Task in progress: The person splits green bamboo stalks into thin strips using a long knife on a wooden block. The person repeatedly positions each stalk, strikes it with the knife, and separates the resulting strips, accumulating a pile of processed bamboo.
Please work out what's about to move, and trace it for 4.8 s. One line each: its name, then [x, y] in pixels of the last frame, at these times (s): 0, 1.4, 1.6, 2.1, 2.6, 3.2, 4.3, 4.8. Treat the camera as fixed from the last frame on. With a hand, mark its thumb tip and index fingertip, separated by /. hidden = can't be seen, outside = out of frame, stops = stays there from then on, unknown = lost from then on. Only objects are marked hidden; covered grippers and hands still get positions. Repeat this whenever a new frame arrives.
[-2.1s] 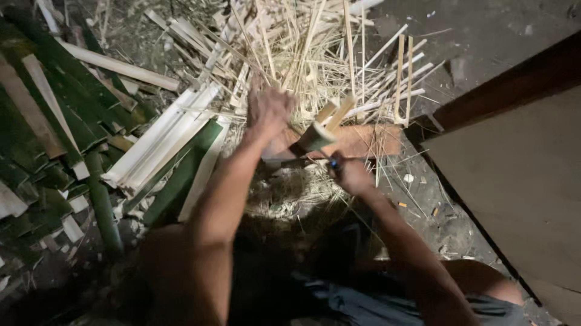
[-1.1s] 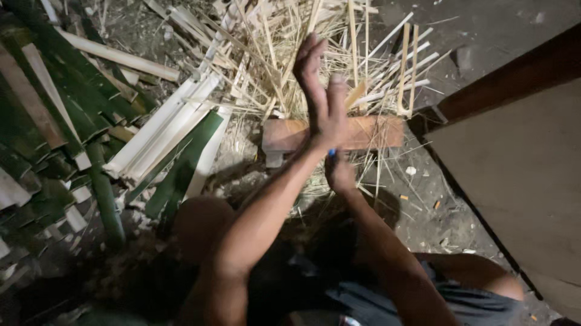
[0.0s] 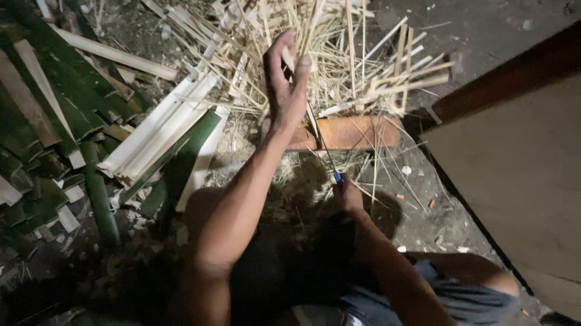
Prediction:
long knife with blue handle: [320, 140] [298, 100] [321, 137] [317, 143] [305, 96] [315, 104] [325, 152] [325, 151]
wide green bamboo slat: [298, 91] [289, 120] [293, 121] [300, 120] [302, 116] [305, 119] [285, 97] [311, 75]
left hand: [292, 62]/[287, 42] [289, 90]/[284, 87] [287, 91]/[284, 87] [298, 95]/[297, 81] [299, 92]/[293, 91] [308, 90]/[301, 87] [295, 105]/[285, 94] [302, 95]/[296, 85]
right hand: [334, 186]/[340, 179] [319, 178]/[316, 184] [324, 174]/[325, 179] [331, 180]/[330, 187] [318, 170]/[314, 180] [332, 178]/[327, 188] [330, 186]/[332, 194] [330, 184]/[331, 197]

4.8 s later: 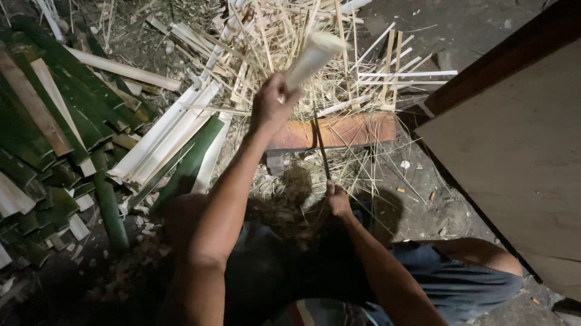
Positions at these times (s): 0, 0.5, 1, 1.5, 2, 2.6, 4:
long knife with blue handle: [321, 148] [320, 138] [312, 137] [308, 135] [314, 143] [313, 129] [320, 151]
wide green bamboo slat: [301, 71] [294, 101] [282, 113] [275, 104] [278, 109] [292, 105] [290, 111]
left hand: [295, 90]/[288, 81] [285, 71]/[289, 66] [257, 68]/[273, 82] [243, 67]/[260, 77] [248, 65]/[265, 79] [298, 81]/[283, 75] [305, 123]/[301, 112]
right hand: [327, 179]/[329, 192] [329, 175]/[330, 182] [319, 166]/[322, 174] [313, 166]/[316, 173] [318, 171]/[321, 178] [321, 172]/[322, 182] [330, 183]/[329, 189]

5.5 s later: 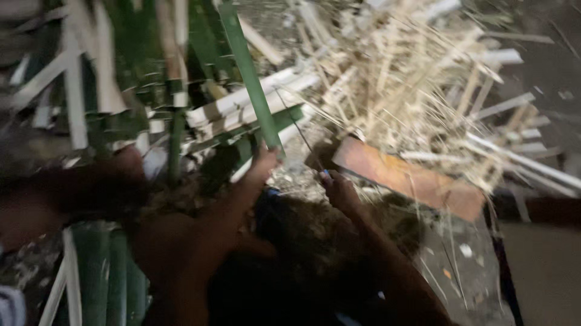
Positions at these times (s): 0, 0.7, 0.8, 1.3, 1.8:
long knife with blue handle: [301, 136] [270, 123] [275, 123] [273, 123] [349, 93]
wide green bamboo slat: [251, 81] [250, 132] [254, 136] stops
narrow bamboo slat with pale inner face: [277, 142] [277, 142] [277, 142] [274, 150] [309, 74]
left hand: [275, 145]/[266, 135] [248, 142]/[245, 141] [253, 150]/[245, 142] [248, 143]/[244, 138] [315, 104]/[307, 90]
right hand: [325, 177]/[326, 184] [290, 163]/[295, 172] [291, 163]/[294, 170] [286, 163]/[289, 168] [343, 166]/[346, 167]

